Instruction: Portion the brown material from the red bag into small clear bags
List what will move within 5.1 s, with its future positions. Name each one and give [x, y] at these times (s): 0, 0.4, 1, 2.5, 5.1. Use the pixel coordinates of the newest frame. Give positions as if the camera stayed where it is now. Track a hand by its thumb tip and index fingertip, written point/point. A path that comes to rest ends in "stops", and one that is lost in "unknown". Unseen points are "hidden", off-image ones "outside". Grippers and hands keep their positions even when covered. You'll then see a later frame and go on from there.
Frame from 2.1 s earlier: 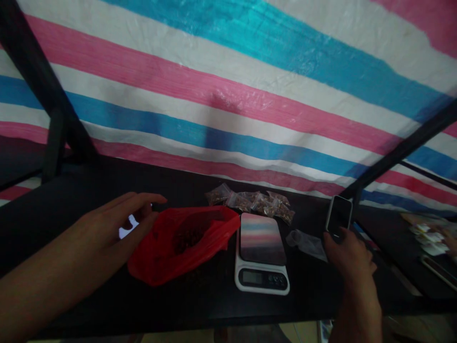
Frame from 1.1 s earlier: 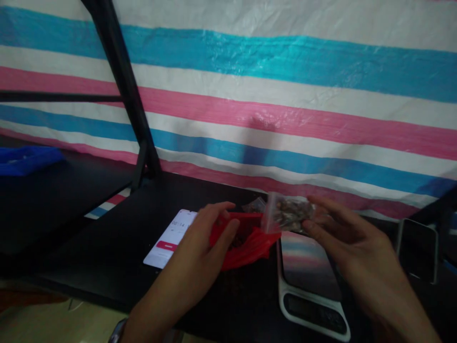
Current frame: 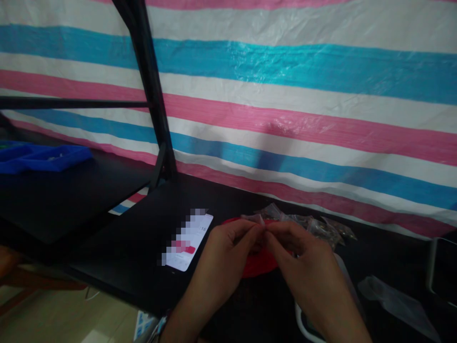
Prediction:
small clear zip bag: [258, 225] [263, 231] [263, 232] [252, 227] [394, 304]
left hand: [266, 225]/[272, 237] [254, 232]/[255, 242] [254, 226]/[260, 234] [241, 227]/[253, 213] [222, 213]/[231, 210]
right hand: [264, 232]/[258, 233] [268, 228]/[267, 232] [270, 216]/[266, 215] [257, 229]/[256, 207] [329, 239]/[330, 237]

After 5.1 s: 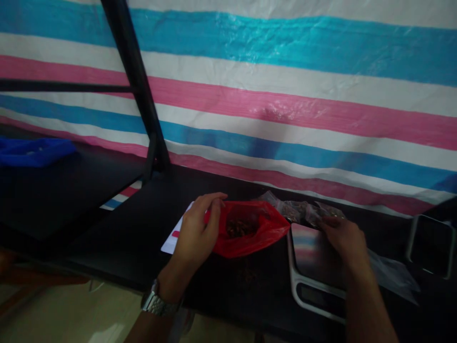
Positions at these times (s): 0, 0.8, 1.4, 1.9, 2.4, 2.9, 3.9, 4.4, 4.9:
small clear zip bag: [321, 215] [251, 214] [243, 207] [223, 209] [229, 204] [236, 208] [237, 211] [336, 203] [384, 261]
left hand: [218, 200]/[227, 197] [246, 213]/[250, 211] [240, 212]/[240, 214] [229, 200]/[220, 190] [239, 204]/[232, 188] [239, 207]/[238, 189] [241, 208]/[238, 190] [243, 194]/[237, 176] [238, 195]/[228, 180]
right hand: [321, 222]/[322, 220] [268, 213]/[262, 214] [254, 210]/[252, 208] [248, 216]/[241, 215] [264, 230]/[259, 217] [264, 227]/[255, 215] [279, 218]/[269, 211] [353, 210]/[351, 196] [399, 257]/[396, 242]

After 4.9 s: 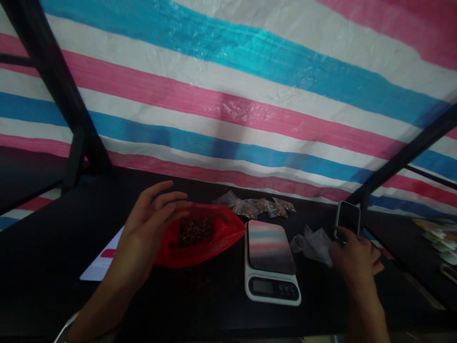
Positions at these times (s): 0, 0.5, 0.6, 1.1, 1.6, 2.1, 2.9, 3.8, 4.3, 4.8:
small clear zip bag: [273, 208] [243, 205] [237, 203] [89, 223] [139, 223] [163, 217] [128, 212] [145, 213] [170, 211] [172, 212]
left hand: [180, 198]/[172, 183] [178, 204]/[177, 194] [179, 205]/[180, 198] [200, 215]/[204, 223] [209, 220]/[204, 229] [209, 221]/[205, 224] [188, 211]/[187, 217] [195, 214]/[186, 191] [200, 214]/[200, 194] [201, 213]/[199, 193]
right hand: [329, 238]/[328, 226] [243, 212]/[239, 209] [247, 206]/[241, 204] [210, 230]/[197, 226] [210, 226]/[205, 224] [208, 225]/[206, 227] [206, 217]/[206, 218] [224, 234]/[211, 220] [228, 231]/[218, 214] [236, 229]/[231, 232]

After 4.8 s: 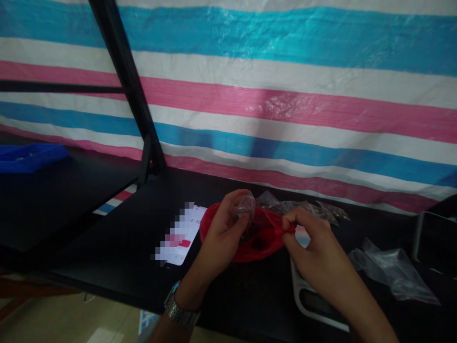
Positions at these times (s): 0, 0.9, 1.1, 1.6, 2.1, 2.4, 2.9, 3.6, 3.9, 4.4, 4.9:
small clear zip bag: [243, 210] [245, 210] [245, 210] [350, 191] [375, 257] [388, 266] stops
small clear zip bag: hidden hidden hidden hidden [319, 210] [319, 210] [314, 209] [246, 207] [243, 208] [231, 211] [243, 208]
left hand: [252, 211]/[247, 191] [249, 220]/[246, 190] [249, 218]/[247, 190] [241, 206]/[237, 170] [215, 194]/[209, 173] [216, 193]/[208, 175] unknown
right hand: [288, 231]/[283, 234] [295, 232]/[285, 235] [291, 230]/[278, 225] [312, 199]/[320, 179] [376, 259]/[375, 251] [364, 226]/[371, 219] [317, 213]/[312, 214] [245, 226]/[249, 232] [254, 206]/[256, 213] [261, 222]/[255, 221] [277, 229]/[265, 219]

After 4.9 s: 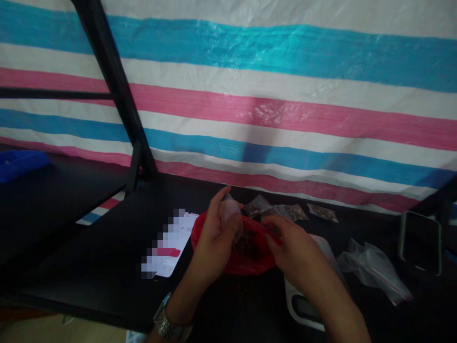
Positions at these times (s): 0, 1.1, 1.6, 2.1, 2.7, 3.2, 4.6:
small clear zip bag: [231, 215] [413, 224] [385, 266] [381, 274] stops
small clear zip bag: [323, 212] [323, 212] [323, 212] [316, 209] [236, 211] [241, 220] [239, 211]
left hand: [240, 214]/[229, 189] [232, 225]/[228, 193] unknown
right hand: [269, 235]/[256, 225] [407, 235]/[396, 219] [382, 273]/[373, 265] [308, 207]/[312, 202] [260, 236]/[263, 248] [253, 226]/[257, 234] [284, 225]/[278, 222]

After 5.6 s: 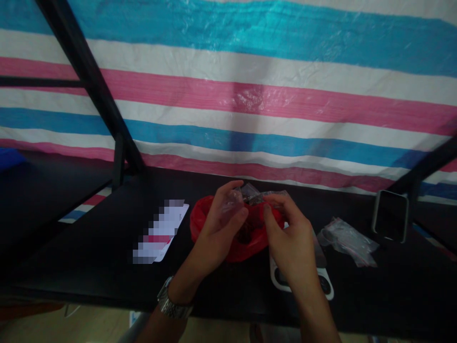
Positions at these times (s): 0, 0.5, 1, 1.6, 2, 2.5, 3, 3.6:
red plastic bag of brown material: [243, 233] [243, 233] [243, 233] [243, 233] [220, 228] [222, 232] [204, 248] [204, 248]
small clear zip bag: [231, 205] [230, 203] [348, 235] [341, 237] stops
small clear zip bag: [250, 192] [250, 192] [250, 192] [250, 192] [250, 192] [248, 190] [217, 177] [218, 194]
left hand: [246, 205]/[241, 184] [225, 186]/[224, 172] [197, 199]/[190, 194] [192, 203]/[190, 191] [194, 229]/[213, 213] [192, 243]/[213, 204] [210, 198]/[215, 190] [212, 205]/[215, 212]
right hand: [266, 206]/[260, 200] [242, 212]/[242, 193] [361, 228]/[361, 225] [350, 220]/[354, 216] [254, 222]/[238, 225] [242, 183]/[247, 181] [214, 197]/[217, 196] [212, 210]/[216, 215]

